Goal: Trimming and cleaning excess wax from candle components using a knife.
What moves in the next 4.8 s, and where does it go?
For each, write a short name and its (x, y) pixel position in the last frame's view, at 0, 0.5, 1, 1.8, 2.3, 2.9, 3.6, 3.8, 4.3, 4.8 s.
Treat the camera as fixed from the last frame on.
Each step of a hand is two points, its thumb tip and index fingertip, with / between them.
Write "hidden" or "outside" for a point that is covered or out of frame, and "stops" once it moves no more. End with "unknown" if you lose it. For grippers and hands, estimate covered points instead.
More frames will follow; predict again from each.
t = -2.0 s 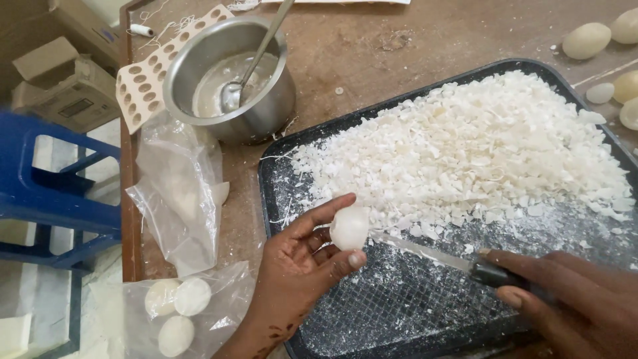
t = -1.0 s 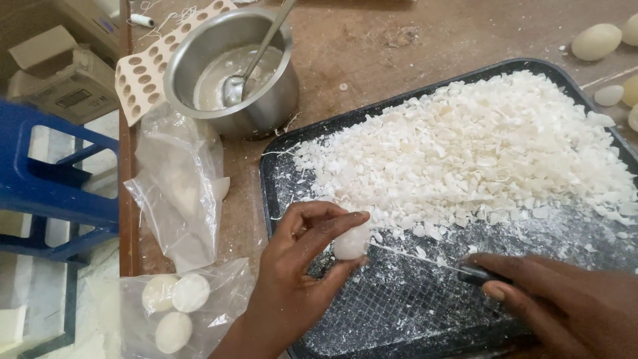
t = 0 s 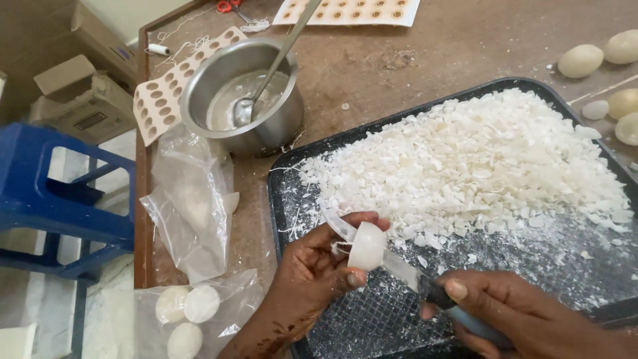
white dome-shaped wax piece: (367, 246) (368, 246) (364, 242) (377, 245) (381, 256) (386, 248) (379, 254) stops
knife with black and blue handle: (415, 279) (415, 261) (402, 259) (405, 255) (402, 269) (405, 258) (400, 270) (402, 275) (399, 262) (403, 276)
left hand: (367, 275)/(369, 220) (363, 255)/(365, 240) (354, 256)/(370, 225) (374, 257)/(371, 234) (384, 274)/(381, 238) (383, 266)/(380, 236) (377, 267)/(380, 241) (388, 285)/(388, 237) (382, 270)/(383, 241) (388, 280)/(384, 231)
right hand: (455, 287)/(439, 315) (451, 286)/(440, 257) (439, 272)/(443, 291) (444, 291)/(440, 259) (431, 276)/(442, 297) (435, 290)/(430, 259) (427, 273)/(435, 296) (423, 268)/(431, 330) (431, 291)/(422, 264) (423, 265)/(433, 328)

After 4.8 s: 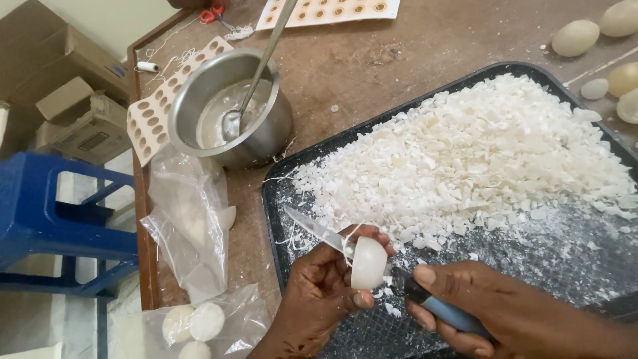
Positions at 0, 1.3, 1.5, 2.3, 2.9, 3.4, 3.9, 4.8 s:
white dome-shaped wax piece: (369, 263) (347, 256) (346, 253) (359, 257) (358, 255) (363, 257) (367, 262) (380, 263)
knife with black and blue handle: (397, 279) (417, 279) (410, 284) (418, 268) (398, 277) (403, 270) (402, 264) (401, 269)
left hand: (375, 289)/(373, 234) (344, 276)/(360, 230) (348, 277)/(356, 229) (354, 269)/(366, 255) (357, 277)/(369, 248) (354, 264)/(367, 237) (367, 276)/(375, 247) (380, 286)/(375, 248)
right hand: (416, 267)/(430, 333) (454, 299)/(454, 307) (444, 292)/(449, 322) (466, 298)/(453, 266) (431, 280)/(438, 318) (437, 290)/(440, 288) (441, 296)/(424, 251) (430, 292)/(419, 257)

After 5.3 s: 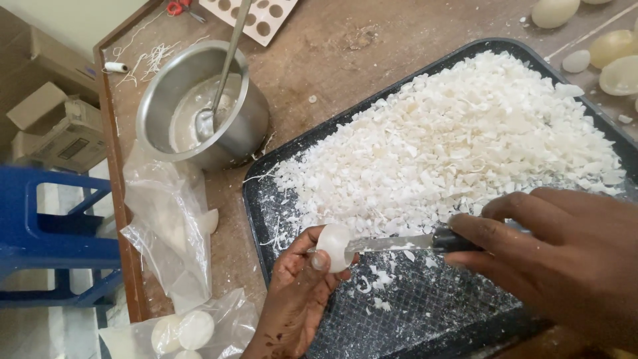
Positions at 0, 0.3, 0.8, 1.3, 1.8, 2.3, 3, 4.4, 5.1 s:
white dome-shaped wax piece: (335, 247) (338, 251) (342, 253) (335, 251) (334, 257) (347, 272) (351, 284) (337, 278) (327, 261)
knife with black and blue handle: (424, 241) (416, 240) (403, 250) (389, 268) (384, 278) (401, 269) (389, 291) (402, 258) (417, 268)
left hand: (324, 246)/(339, 232) (328, 250)/(348, 235) (334, 263)/(351, 239) (320, 265)/(344, 240) (348, 289)/(334, 221) (349, 274)/(361, 254) (368, 325)/(364, 254) (320, 246)/(354, 262) (332, 256)/(347, 238)
right hand: (470, 275)/(454, 232) (474, 275)/(424, 225) (431, 269)/(409, 235) (422, 279)/(407, 280) (419, 276)/(404, 307) (439, 288)/(410, 253) (425, 301)/(405, 289) (447, 299)/(412, 248) (450, 276)/(433, 253)

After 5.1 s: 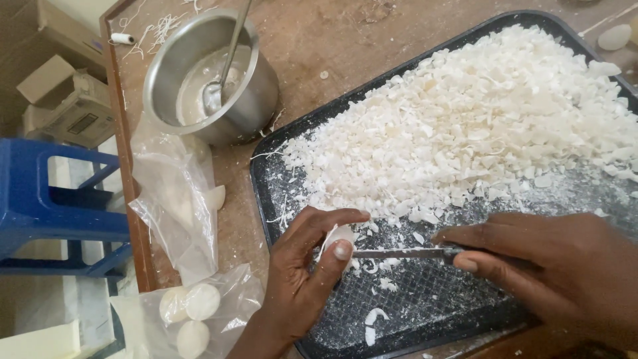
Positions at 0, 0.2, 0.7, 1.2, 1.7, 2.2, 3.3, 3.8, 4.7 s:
white dome-shaped wax piece: (337, 242) (331, 243) (323, 243) (331, 271) (320, 244) (356, 245) (355, 243) (354, 238) (352, 232)
knife with black and blue handle: (429, 253) (447, 247) (439, 247) (409, 258) (425, 237) (409, 237) (394, 252) (387, 254) (388, 254)
left hand: (342, 237)/(359, 220) (322, 233)/(351, 213) (307, 250)/(341, 225) (314, 236)/(339, 267) (332, 251)/(337, 230) (354, 260)/(360, 223) (343, 261)/(368, 235) (342, 257)/(369, 222) (350, 280)/(357, 211)
right hand: (464, 263)/(446, 239) (482, 261)/(455, 229) (481, 267)/(450, 228) (454, 291)/(429, 244) (463, 265)/(439, 223) (446, 270)/(424, 216) (425, 267)/(410, 255) (420, 263)/(440, 303) (424, 258)/(412, 287)

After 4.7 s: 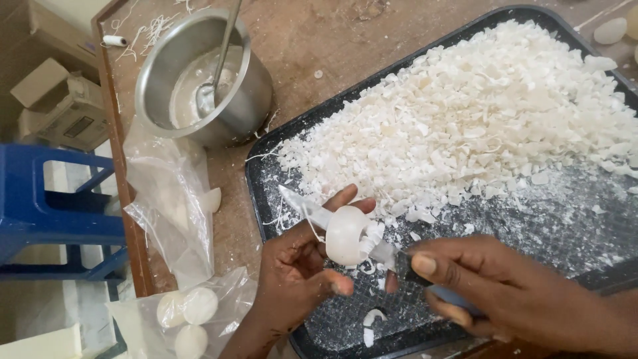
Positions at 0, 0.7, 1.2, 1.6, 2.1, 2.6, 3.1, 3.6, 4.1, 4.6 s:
white dome-shaped wax piece: (348, 235) (364, 251) (340, 225) (318, 217) (332, 260) (322, 275) (337, 270) (342, 218) (355, 216) (364, 229)
knife with black and blue handle: (387, 254) (405, 253) (404, 250) (489, 215) (444, 253) (417, 286) (392, 276) (387, 248) (398, 242) (410, 237)
left hand: (347, 285)/(353, 212) (380, 285)/(380, 230) (357, 257)/(351, 198) (320, 239)/(320, 187) (311, 230)/(346, 245) (290, 238)/(338, 261) (309, 244)/(350, 258) (294, 180)/(362, 205) (289, 202)/(373, 194) (319, 166)/(377, 220)
right hand: (423, 258)/(412, 287) (434, 272)/(446, 270) (430, 252)/(446, 288) (510, 240)/(519, 209) (480, 278)/(478, 242) (434, 294)/(456, 306) (419, 298)/(442, 305) (410, 265)/(429, 302) (435, 256)/(455, 306) (445, 265)/(461, 264)

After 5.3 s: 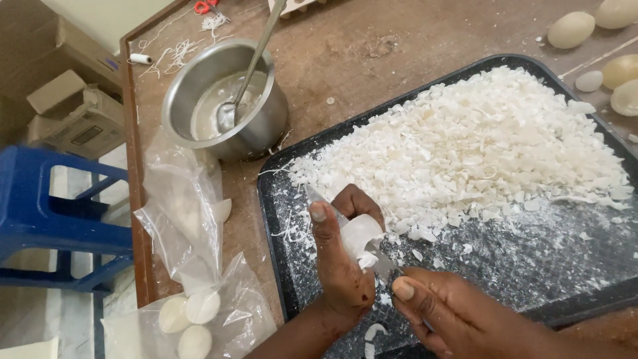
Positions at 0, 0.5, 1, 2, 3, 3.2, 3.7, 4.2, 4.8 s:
white dome-shaped wax piece: (361, 237) (382, 232) (360, 216) (325, 206) (288, 238) (293, 236) (297, 236) (321, 262) hidden
knife with black and blue handle: (384, 266) (405, 247) (461, 240) (449, 352) (418, 167) (423, 184) (433, 177) (419, 207) (424, 216)
left hand: (311, 208)/(373, 228) (333, 203)/(392, 210) (323, 179)/(369, 199) (294, 172)/(341, 183) (252, 230)/(292, 212) (270, 236)/(295, 209) (277, 235)/(300, 211) (300, 235)/(336, 255) (321, 206)/(352, 228)
right hand: (405, 280)/(413, 326) (425, 264)/(430, 287) (485, 264)/(493, 261) outside/(494, 346) (446, 183)/(438, 149) (457, 194)/(437, 164) (459, 183)/(453, 158) (446, 211)/(437, 187) (456, 230)/(439, 205)

